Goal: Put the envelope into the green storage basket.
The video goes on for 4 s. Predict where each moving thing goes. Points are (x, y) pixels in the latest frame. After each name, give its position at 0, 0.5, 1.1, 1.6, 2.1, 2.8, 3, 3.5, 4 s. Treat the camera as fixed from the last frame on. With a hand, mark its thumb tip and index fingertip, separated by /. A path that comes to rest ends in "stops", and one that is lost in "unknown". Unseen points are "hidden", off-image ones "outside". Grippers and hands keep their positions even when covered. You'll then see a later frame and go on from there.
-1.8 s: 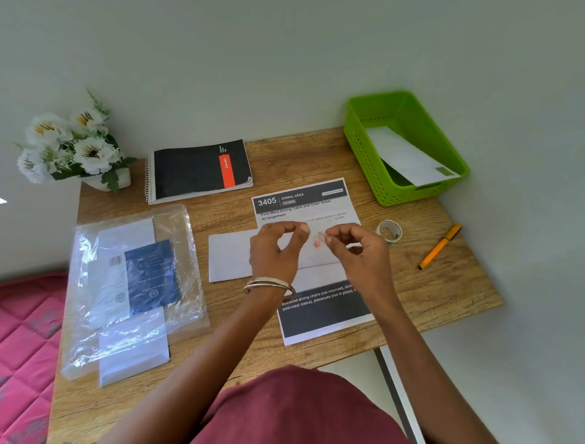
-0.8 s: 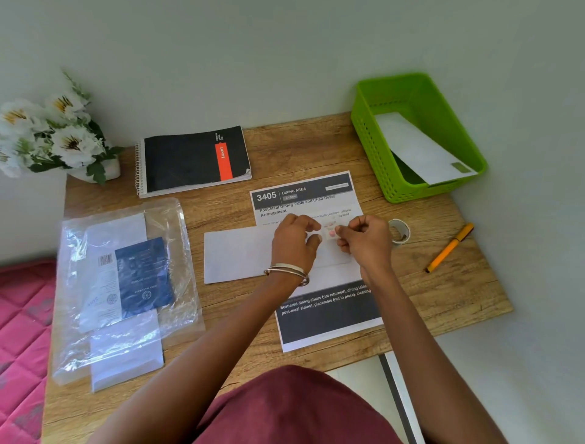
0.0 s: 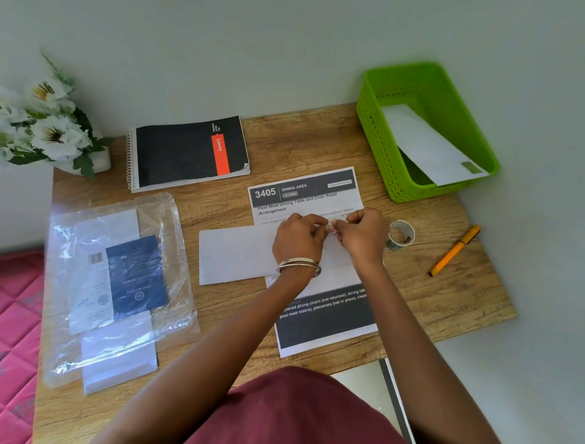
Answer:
white envelope with floral sticker: (269, 252) (269, 252) (269, 252) (269, 252) (269, 252) (269, 252) (269, 252) (272, 248) (291, 236)
small floral sticker: (331, 228) (329, 227) (331, 228) (330, 227) (331, 228) (331, 229) (331, 229) (331, 229) (351, 208)
left hand: (326, 223)/(326, 219) (324, 225)/(325, 218) (325, 229)/(326, 218) (324, 228)/(324, 217) (323, 236)/(318, 220) (321, 241)/(314, 219) (309, 245)/(307, 218) (230, 259)/(198, 240) (229, 245)/(200, 233)
right hand: (331, 222)/(344, 222) (336, 230)/(333, 217) (349, 250)/(342, 236) (346, 245)/(334, 226) (343, 247)/(328, 217) (345, 247)/(332, 215) (347, 241)/(347, 219) (324, 255)/(347, 242) (360, 235)/(358, 230)

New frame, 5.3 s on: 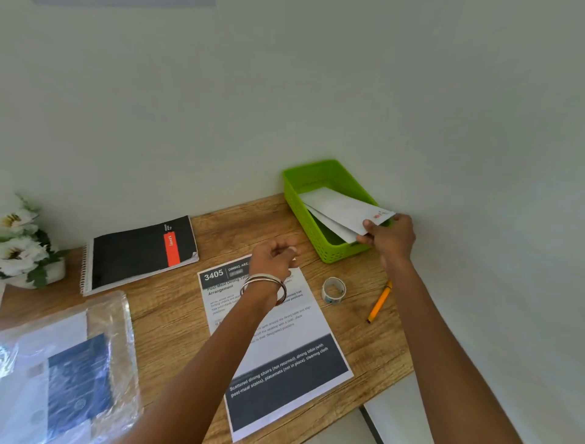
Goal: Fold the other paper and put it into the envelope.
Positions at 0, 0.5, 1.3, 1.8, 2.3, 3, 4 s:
printed paper sheet: (271, 334) (271, 334) (250, 343) (251, 344) (251, 356) (248, 346) (240, 320)
left hand: (293, 249)/(298, 243) (252, 286)/(247, 274) (201, 328)/(189, 298) (196, 323)/(165, 293) (180, 320)/(179, 303) (194, 331)/(186, 301) (189, 319)/(191, 301)
right hand: (365, 225)/(382, 217) (337, 239)/(338, 240) (246, 298)/(266, 271) (270, 283)/(268, 274) (267, 310)/(247, 293) (254, 313)/(265, 279) (235, 368)/(235, 362)

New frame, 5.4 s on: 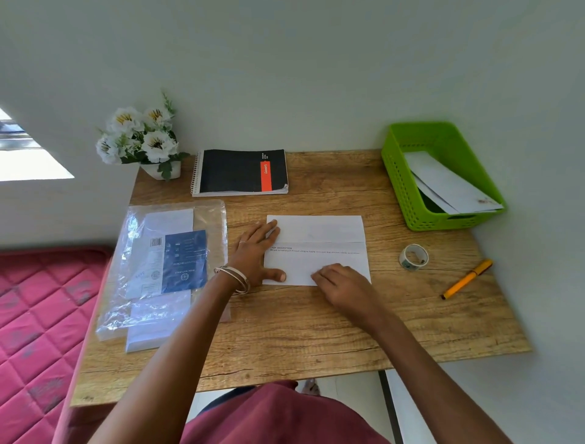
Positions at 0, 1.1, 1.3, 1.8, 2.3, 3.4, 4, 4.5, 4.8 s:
printed paper sheet: (317, 249) (310, 237) (310, 238) (310, 238) (312, 240) (317, 257) (322, 256) (309, 262) (309, 262)
left hand: (287, 273)/(277, 223) (280, 250)/(261, 207) (277, 251)/(273, 224) (278, 253)/(277, 225) (287, 256)/(288, 231) (284, 257)/(282, 242) (290, 260)/(283, 237) (230, 295)/(231, 289) (173, 327)/(172, 317)
right hand: (333, 296)/(318, 273) (314, 242)/(311, 225) (300, 243)/(302, 223) (328, 255)/(335, 226) (348, 270)/(341, 250) (353, 243)/(357, 237) (339, 256)/(355, 240) (340, 257)/(355, 240) (271, 276)/(272, 265)

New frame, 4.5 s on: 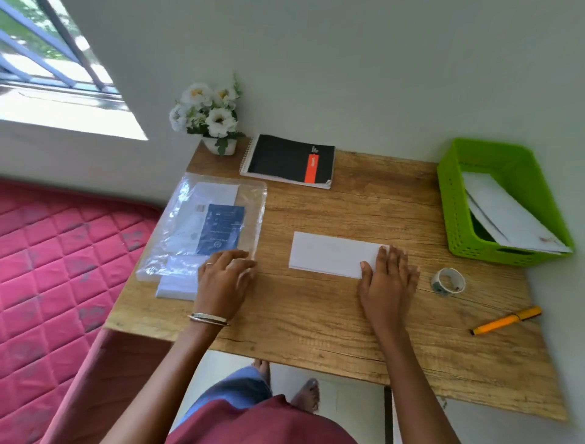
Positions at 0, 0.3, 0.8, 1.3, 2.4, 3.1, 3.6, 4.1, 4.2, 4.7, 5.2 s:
plain white envelope: (200, 240) (200, 240) (200, 240) (200, 240) (200, 240) (167, 250) (254, 225) (282, 231) (275, 239) (291, 255) (277, 248)
left hand: (251, 270)/(253, 266) (197, 286)/(197, 277) (159, 287)/(169, 274) (154, 284)/(167, 269) (156, 275)/(163, 270) (153, 254)/(156, 263) (163, 214)/(190, 204) (273, 228)/(282, 218) (276, 222)/(289, 215) (302, 239)/(304, 214) (316, 284)/(315, 208)
right hand: (366, 262)/(386, 250) (293, 262)/(297, 253) (200, 291)/(204, 294) (191, 287)/(188, 288) (185, 286)/(184, 302) (141, 243)/(128, 229) (309, 196)/(295, 184) (329, 241)/(337, 222) (330, 241)/(349, 232) (365, 253)/(357, 247) (333, 250)/(333, 235)

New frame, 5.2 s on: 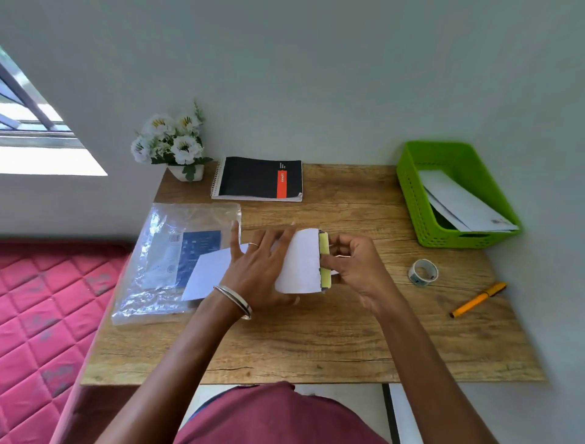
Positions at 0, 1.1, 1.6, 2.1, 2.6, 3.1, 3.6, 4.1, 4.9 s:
printed paper sheet: hidden (324, 266) (318, 264) (351, 234) (349, 242) (342, 245) (337, 248) (324, 247) hidden
plain white envelope: (261, 265) (230, 261) (218, 263) (219, 264) (225, 264) (223, 263) (220, 264) (240, 268) (255, 265)
left hand: (305, 294)/(293, 220) (270, 276)/(265, 225) (261, 278)/(257, 224) (263, 278)/(253, 223) (267, 283)/(262, 226) (271, 278)/(259, 218) (268, 283)/(257, 219) (289, 289)/(276, 220) (303, 283)/(285, 222)
right hand: (316, 258)/(314, 244) (341, 263)/(377, 257) (353, 255)/(358, 258) (398, 240)/(403, 236) (394, 244)/(402, 238) (386, 245)/(393, 238) (378, 245)/(386, 236) (339, 243)/(350, 239) (305, 261)/(307, 256)

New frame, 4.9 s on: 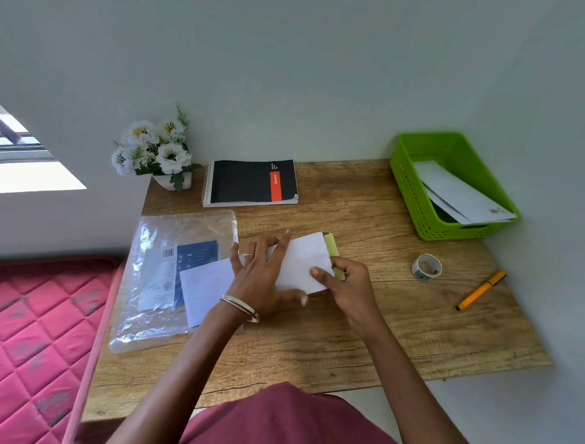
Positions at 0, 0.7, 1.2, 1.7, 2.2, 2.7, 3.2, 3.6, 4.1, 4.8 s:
plain white envelope: (260, 277) (270, 268) (278, 258) (294, 210) (318, 240) (321, 267) (320, 264) (325, 263) stops
roll of sticker tape: (426, 267) (426, 267) (426, 267) (426, 267) (426, 267) (426, 267) (426, 267) (427, 265) (407, 258) (374, 274)
left hand: (311, 293)/(286, 229) (286, 230)/(286, 226) (307, 219)/(305, 216) (276, 182)/(277, 173) (232, 224)/(249, 239) (267, 263)/(253, 244) (269, 272)/(280, 255) (297, 272)/(301, 254) (344, 267)/(348, 253) (354, 270)/(360, 255)
right hand: (311, 269)/(312, 263) (343, 256)/(349, 242) (345, 244)/(339, 243) (333, 260)/(330, 260) (382, 258)/(397, 248) (375, 274)/(384, 257) (363, 282)/(372, 264) (419, 273)/(429, 266) (396, 268)/(401, 262) (367, 291)/(368, 280)

